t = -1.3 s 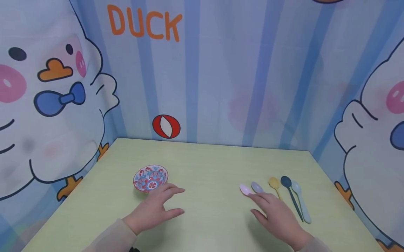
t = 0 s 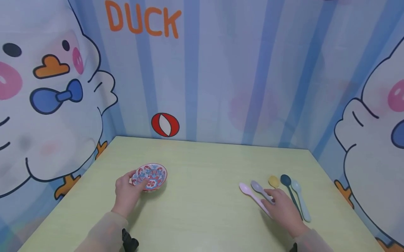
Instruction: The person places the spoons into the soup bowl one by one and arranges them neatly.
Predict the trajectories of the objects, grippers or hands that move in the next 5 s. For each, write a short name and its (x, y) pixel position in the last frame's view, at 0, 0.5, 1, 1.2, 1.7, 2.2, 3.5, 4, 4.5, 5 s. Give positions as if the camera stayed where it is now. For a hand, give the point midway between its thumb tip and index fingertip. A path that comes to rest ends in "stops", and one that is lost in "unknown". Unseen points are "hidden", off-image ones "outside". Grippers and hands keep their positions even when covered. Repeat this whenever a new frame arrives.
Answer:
red and blue patterned bowl: (150, 177) (150, 176) (150, 176) (152, 177) (161, 179) (171, 182) (197, 192) (203, 198) stops
pink plastic spoon: (254, 198) (254, 198) (254, 198) (254, 198) (254, 198) (255, 199) (254, 190) (255, 185) (251, 182) (241, 178)
left hand: (146, 172) (147, 175) (146, 176) (148, 176) (157, 178) (166, 180) (190, 187) (195, 192) (198, 192) (201, 192)
right hand: (258, 190) (256, 196) (257, 201) (257, 201) (256, 202) (256, 201) (255, 182) (257, 171) (253, 165) (243, 161)

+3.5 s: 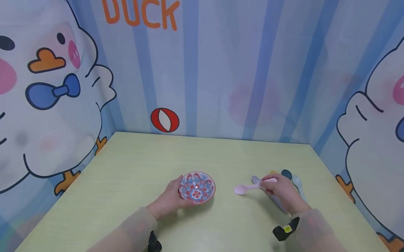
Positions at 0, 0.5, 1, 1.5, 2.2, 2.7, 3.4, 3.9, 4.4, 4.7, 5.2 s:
red and blue patterned bowl: (197, 188) (203, 194) (204, 194) (205, 194) (210, 195) (216, 196) stops
pink plastic spoon: (255, 186) (256, 182) (252, 178) (242, 175) (223, 175) (219, 182) (217, 186) stops
left hand: (190, 183) (195, 188) (198, 188) (201, 188) (206, 189) (212, 188) (208, 188) (207, 188) (207, 190) stops
right hand: (256, 178) (257, 166) (254, 161) (243, 156) (225, 156) (219, 162) (214, 165) (215, 166) (223, 163) (234, 163) (258, 173)

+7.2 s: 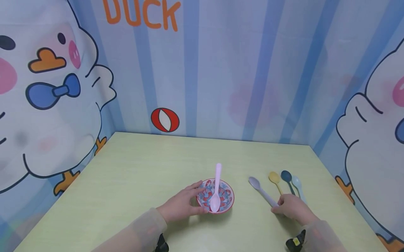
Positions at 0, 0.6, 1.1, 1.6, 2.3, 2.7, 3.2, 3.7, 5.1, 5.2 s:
lavender plastic spoon: (266, 195) (264, 195) (264, 192) (264, 190) (263, 186) (263, 181) (261, 177) (253, 171) (224, 184) (223, 185)
right hand: (269, 203) (267, 200) (268, 194) (269, 189) (269, 177) (271, 171) (269, 163) (261, 157) (226, 161) (225, 162)

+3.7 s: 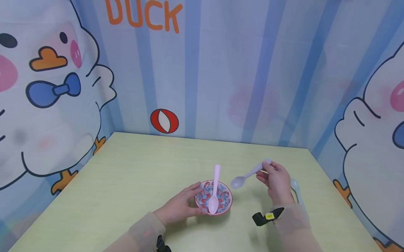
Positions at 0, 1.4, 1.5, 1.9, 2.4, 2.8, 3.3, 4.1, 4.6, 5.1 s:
lavender plastic spoon: (251, 173) (222, 186) (221, 186) (218, 188) (216, 189) stops
right hand: (259, 159) (225, 163) (224, 164) (220, 165) (218, 166) (216, 167) (216, 168) (225, 168) (235, 171) (245, 175)

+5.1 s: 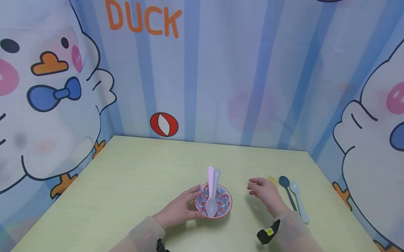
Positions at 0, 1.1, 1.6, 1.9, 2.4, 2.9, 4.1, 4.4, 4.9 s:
yellow long-handled spoon: (273, 181) (273, 181) (273, 181) (273, 181) (279, 198) (280, 198) (274, 198) stops
right hand: (244, 177) (270, 187) (276, 190) (278, 195) (276, 200) (276, 201) stops

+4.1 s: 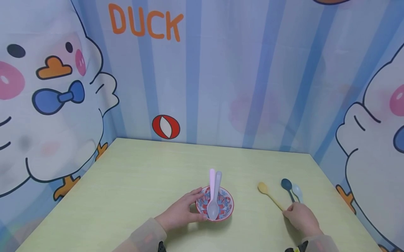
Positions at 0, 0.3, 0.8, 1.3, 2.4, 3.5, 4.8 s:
yellow long-handled spoon: (275, 200) (275, 200) (275, 201) (277, 199) (280, 195) (284, 194) (272, 178)
right hand: (279, 207) (280, 206) (277, 205) (280, 199) (283, 187) (291, 182) (279, 165)

